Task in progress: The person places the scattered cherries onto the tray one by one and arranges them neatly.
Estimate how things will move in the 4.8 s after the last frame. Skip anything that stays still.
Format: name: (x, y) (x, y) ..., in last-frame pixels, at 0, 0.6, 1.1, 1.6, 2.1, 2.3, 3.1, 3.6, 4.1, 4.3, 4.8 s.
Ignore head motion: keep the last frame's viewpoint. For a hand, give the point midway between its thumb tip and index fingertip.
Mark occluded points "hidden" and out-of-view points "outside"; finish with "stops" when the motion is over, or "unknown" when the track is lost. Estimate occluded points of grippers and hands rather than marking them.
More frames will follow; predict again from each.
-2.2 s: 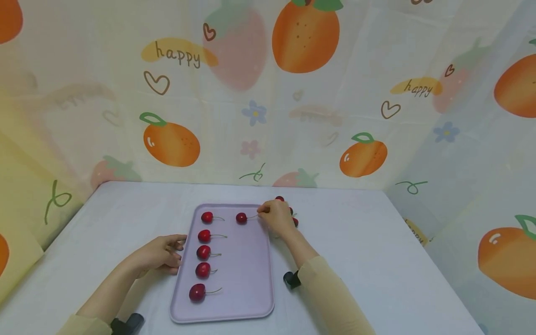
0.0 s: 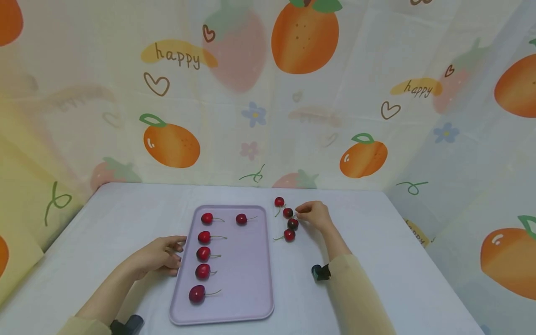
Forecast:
dark red cherry: (292, 224) (292, 224) (294, 224) (293, 225) (291, 225) (289, 221) (287, 220) (285, 216) (280, 216) (275, 217) (263, 220)
right hand: (292, 212) (291, 215) (291, 215) (292, 216) (294, 217) (294, 217) (294, 218) (293, 216) (288, 215) (284, 216) (272, 218)

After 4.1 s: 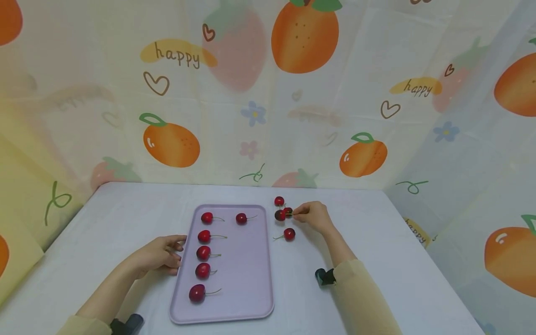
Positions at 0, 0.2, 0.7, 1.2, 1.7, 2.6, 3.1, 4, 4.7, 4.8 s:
dark red cherry: (280, 215) (275, 216) (262, 220) (249, 225) (242, 230) stops
right hand: (288, 215) (284, 216) (272, 218) (259, 223) (252, 226) (251, 229) (251, 230) (251, 230) (264, 219) (266, 218)

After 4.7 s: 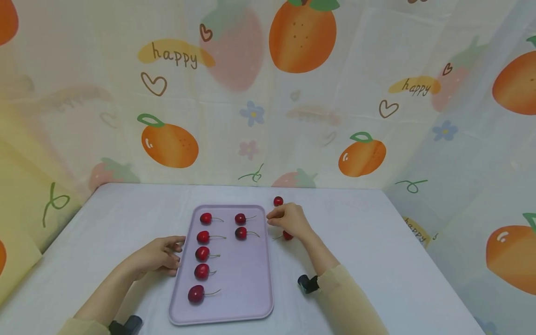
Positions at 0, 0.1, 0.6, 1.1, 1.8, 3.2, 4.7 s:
dark red cherry: (287, 236) (287, 236) (287, 236) (287, 236) hidden hidden (263, 239)
right hand: (263, 220) (265, 219) (277, 221) (270, 230) (269, 238) (280, 237) (254, 236)

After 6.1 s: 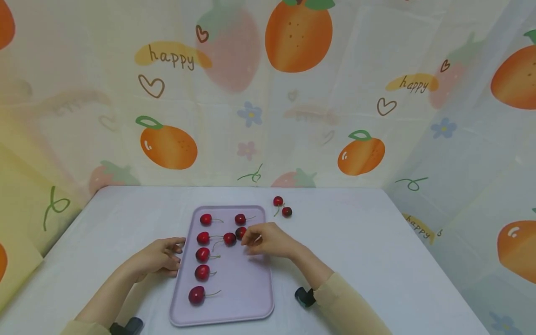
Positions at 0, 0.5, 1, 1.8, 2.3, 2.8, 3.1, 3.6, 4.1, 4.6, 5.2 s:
dark red cherry: (229, 239) (229, 239) (229, 239) (230, 240) (230, 231) (230, 241) (233, 242) (239, 246) (238, 251) stops
right hand: (242, 247) (230, 236) (223, 236) (224, 239) (225, 234) (225, 242) (227, 242) (230, 248) (231, 254) (232, 251) (237, 239)

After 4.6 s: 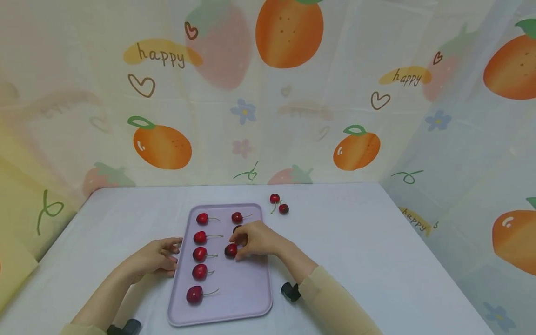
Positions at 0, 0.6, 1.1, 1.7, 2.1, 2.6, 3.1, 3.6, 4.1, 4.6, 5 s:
dark red cherry: (283, 208) (283, 208) (283, 208) (283, 209) (282, 211) (282, 211) (282, 212) (283, 213) (279, 211) (270, 215) (261, 221)
right hand: (229, 250) (234, 237) (268, 205) (277, 206) (276, 208) (278, 210) (277, 212) (277, 213) (273, 212) (265, 216) (256, 223)

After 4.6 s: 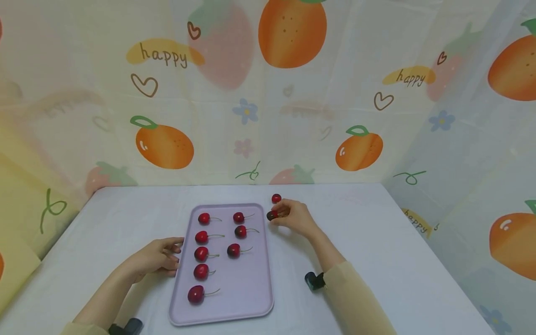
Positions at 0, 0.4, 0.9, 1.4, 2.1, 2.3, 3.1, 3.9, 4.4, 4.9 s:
dark red cherry: (272, 215) (263, 221) (246, 238) (239, 257) (241, 267) stops
right hand: (267, 216) (258, 223) (241, 240) (235, 258) (236, 269) (237, 269) (240, 260) (249, 237) (266, 208) (277, 197)

